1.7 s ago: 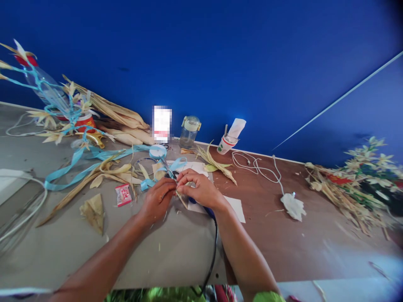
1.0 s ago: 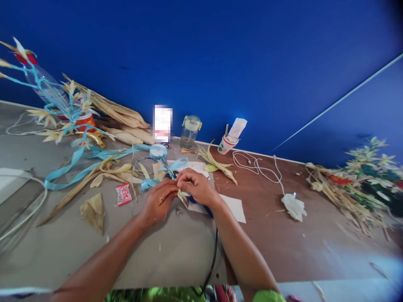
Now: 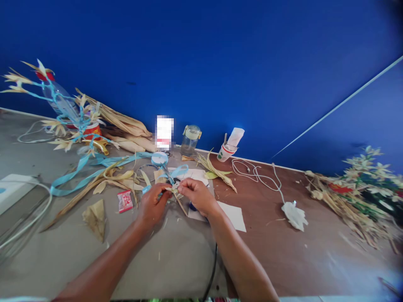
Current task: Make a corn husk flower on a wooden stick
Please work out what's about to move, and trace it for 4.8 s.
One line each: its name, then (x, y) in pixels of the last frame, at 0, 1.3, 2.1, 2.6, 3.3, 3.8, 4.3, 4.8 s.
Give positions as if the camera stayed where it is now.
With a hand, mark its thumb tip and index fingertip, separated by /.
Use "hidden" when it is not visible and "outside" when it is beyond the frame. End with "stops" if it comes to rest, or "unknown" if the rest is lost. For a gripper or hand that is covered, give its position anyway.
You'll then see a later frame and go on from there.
small corn husk flower: (174, 190) (170, 186) (170, 186) (170, 187) (177, 194) (179, 197) stops
left hand: (169, 191)/(172, 188) (165, 189)/(167, 187) (170, 190)/(170, 189) (169, 189)/(170, 188) (172, 193)/(175, 194) (174, 196)/(178, 197) stops
right hand: (178, 187)/(181, 192) (175, 184)/(176, 191) (172, 188)/(172, 193) (184, 182)/(183, 180) (179, 186)/(180, 189) (179, 189)/(181, 193) (183, 183)/(184, 180) (180, 192)/(179, 188)

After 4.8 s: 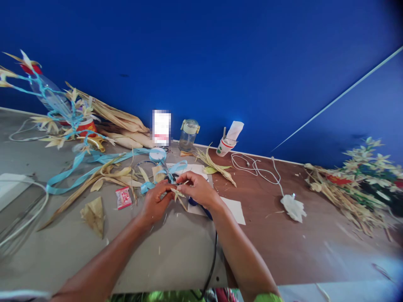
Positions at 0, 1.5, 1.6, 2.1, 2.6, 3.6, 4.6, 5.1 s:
small corn husk flower: (177, 193) (171, 184) (170, 185) (171, 186) (171, 187) (174, 189) stops
left hand: (173, 192)/(177, 194) (167, 187)/(171, 185) (167, 187)/(171, 185) (166, 187)/(171, 187) (166, 187)/(171, 189) (169, 188)/(173, 193) (171, 192)/(176, 195) (171, 193)/(176, 196)
right hand: (178, 187)/(177, 183) (179, 182)/(178, 181) (175, 184)/(174, 184) (175, 185)/(173, 186) (175, 187)/(175, 188) (181, 184)/(178, 185) (178, 191)/(178, 193) (177, 192)/(178, 195)

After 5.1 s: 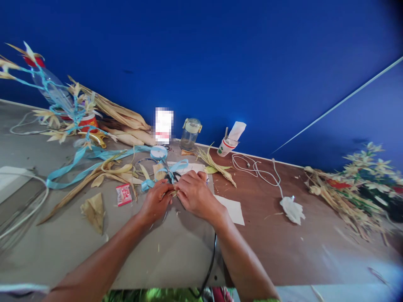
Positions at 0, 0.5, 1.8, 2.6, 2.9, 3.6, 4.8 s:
small corn husk flower: (175, 190) (178, 188) (175, 192) (172, 183) (171, 181) (173, 183) (179, 188)
left hand: (171, 191)/(176, 195) (173, 189)/(176, 196) (171, 195)/(173, 202) (168, 185)/(170, 186) (168, 184)/(170, 182) (169, 185)/(171, 183) (173, 190)/(176, 190)
right hand: (178, 190)/(179, 193) (188, 184)/(180, 182) (179, 190)/(179, 194) (182, 180)/(179, 181) (178, 180)/(178, 185) (186, 173)/(186, 180) (186, 172)/(182, 176)

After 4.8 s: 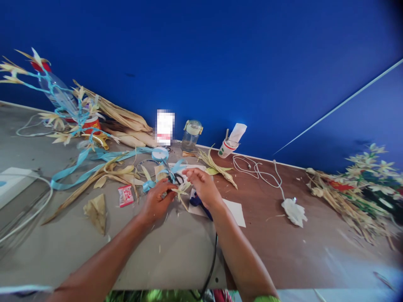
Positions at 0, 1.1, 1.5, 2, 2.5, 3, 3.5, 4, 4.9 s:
small corn husk flower: (180, 190) (163, 175) (163, 175) (165, 179) (167, 178) (167, 179) (167, 179) (167, 182) (165, 179)
left hand: (174, 191)/(178, 191) (164, 179)/(162, 175) (164, 179)/(162, 176) (165, 181)/(164, 179) (165, 183)/(167, 180) (166, 183)/(167, 182) (165, 181)/(164, 181) (165, 183)/(165, 183) (165, 181)/(162, 180)
right hand: (187, 173)/(183, 177) (165, 187)/(163, 187) (175, 174)/(172, 171) (172, 179)/(171, 173) (165, 182)/(167, 180) (166, 182)/(168, 180) (177, 177)/(176, 180) (166, 186)/(169, 187) (181, 177)/(179, 175)

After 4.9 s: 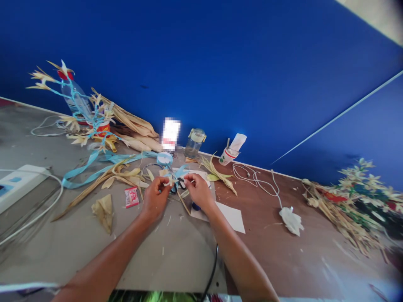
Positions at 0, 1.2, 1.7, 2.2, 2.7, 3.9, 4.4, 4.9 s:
small corn husk flower: (171, 182) hidden hidden (168, 177) (179, 189) stops
thin wooden stick: (184, 204) (189, 195) (204, 174) (183, 182) (200, 217) (197, 207) (200, 210) (199, 206)
right hand: (186, 181)/(184, 179) (184, 202)/(184, 191) (214, 192)/(209, 182) (189, 193)/(186, 195) (185, 194)/(182, 195) (180, 185)/(183, 201) (182, 186)/(188, 201) (186, 182)/(192, 198)

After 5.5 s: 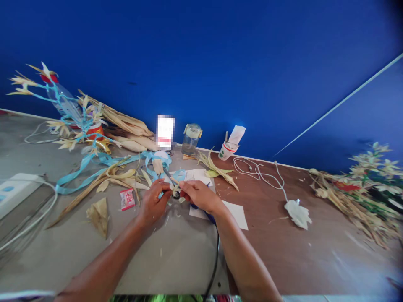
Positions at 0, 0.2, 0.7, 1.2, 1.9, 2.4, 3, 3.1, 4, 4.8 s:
thin wooden stick: (179, 189) (179, 190) (189, 196) (184, 194) (191, 202) (202, 207) (182, 196) (182, 197) (201, 206) (186, 200)
right hand: (178, 181)/(183, 198) (176, 183)/(182, 200) (179, 184)/(187, 204) (178, 184)/(184, 201) (177, 188)/(187, 209) (187, 182)/(197, 204) (177, 185)/(182, 205) (177, 186)/(182, 205) (185, 180)/(193, 200) (175, 189)/(181, 206)

